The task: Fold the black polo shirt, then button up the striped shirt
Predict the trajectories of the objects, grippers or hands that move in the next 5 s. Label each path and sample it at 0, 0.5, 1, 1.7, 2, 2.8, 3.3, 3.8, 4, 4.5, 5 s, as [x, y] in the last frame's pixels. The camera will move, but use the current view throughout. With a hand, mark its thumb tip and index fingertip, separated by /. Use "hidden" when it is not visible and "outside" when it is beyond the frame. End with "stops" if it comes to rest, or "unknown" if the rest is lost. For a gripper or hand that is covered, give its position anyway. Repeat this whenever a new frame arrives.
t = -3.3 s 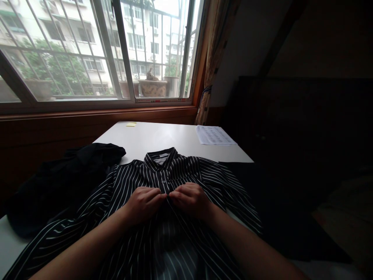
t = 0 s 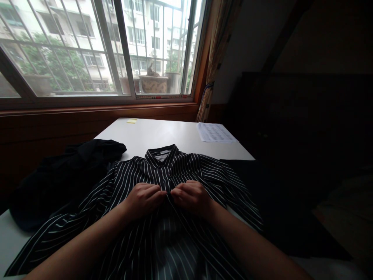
left hand: [163, 197]/[165, 195] [163, 197]/[165, 194] [160, 188]/[166, 184] unknown
right hand: [174, 195]/[173, 195] [173, 195]/[173, 195] [171, 199]/[169, 188] [169, 215]/[162, 196] [168, 210]/[162, 188] [172, 219]/[162, 193] [171, 208]/[163, 186] [175, 195]/[171, 182] [176, 193]/[174, 185] [178, 183]/[176, 184] [178, 185]/[173, 177]

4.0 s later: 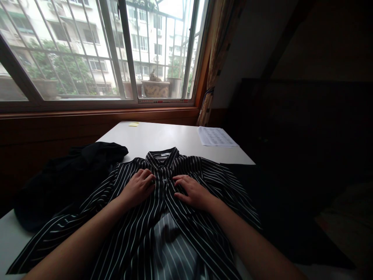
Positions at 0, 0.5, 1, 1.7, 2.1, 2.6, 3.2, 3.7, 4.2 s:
black shirt with white stripes: [164, 212] [164, 211] [164, 207] [164, 200] [165, 197] stops
left hand: [155, 185]/[157, 181] [153, 180]/[152, 182] [155, 181]/[156, 172] [156, 169]/[158, 162] [156, 166]/[158, 162] [154, 222]/[161, 218] [167, 224]/[169, 227] [164, 214]/[167, 215] [164, 203]/[168, 201]
right hand: [176, 196]/[175, 188] [179, 186]/[176, 187] [178, 188]/[173, 180] [178, 176]/[174, 169] [179, 174]/[175, 170] [179, 205]/[181, 201] [185, 196]/[183, 199] [181, 210]/[181, 210] [175, 207]/[176, 202]

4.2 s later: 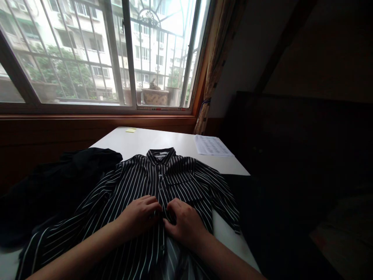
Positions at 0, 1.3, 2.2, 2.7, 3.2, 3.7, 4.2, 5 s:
black shirt with white stripes: [160, 207] [160, 206] [160, 204] [160, 203] [160, 201] [160, 201] [160, 200] [161, 198]
left hand: [156, 215]/[161, 213] [162, 214]/[163, 211] [163, 213]/[162, 212] [163, 213]/[161, 213] [163, 214]/[162, 214] [163, 211]/[167, 207] [163, 212]/[163, 211] [163, 212]/[162, 212]
right hand: [167, 220]/[169, 214] [172, 205]/[170, 208] [170, 207]/[167, 210] [171, 204]/[167, 211] [169, 208]/[166, 209] stops

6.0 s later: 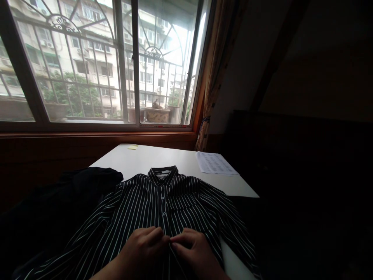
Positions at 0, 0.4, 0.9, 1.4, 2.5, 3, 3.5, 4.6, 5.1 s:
black shirt with white stripes: [164, 228] [163, 230] [163, 231] [163, 233] [162, 236] stops
left hand: [167, 244]/[166, 243] [166, 244]/[166, 243] [165, 244]/[165, 244] [166, 245]/[164, 246] [165, 247]/[160, 251] stops
right hand: [173, 244]/[170, 242] [173, 244]/[169, 242] [173, 243]/[169, 240] [173, 244]/[169, 240] [175, 238]/[173, 243] [174, 246]/[173, 249] [176, 235]/[175, 239] [175, 247]/[169, 243] [176, 248]/[169, 244]

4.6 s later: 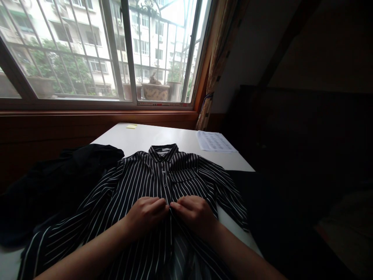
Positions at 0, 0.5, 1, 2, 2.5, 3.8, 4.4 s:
left hand: [167, 210]/[163, 213] [167, 210]/[163, 213] [167, 210]/[162, 214] [168, 209]/[163, 214] [167, 208]/[161, 214] [165, 215]/[169, 213] [160, 203]/[167, 192]
right hand: [176, 210]/[170, 207] [177, 211]/[171, 208] [176, 210]/[172, 207] [176, 210]/[172, 207] [177, 208]/[174, 206] [177, 208]/[175, 209] [174, 222]/[168, 218]

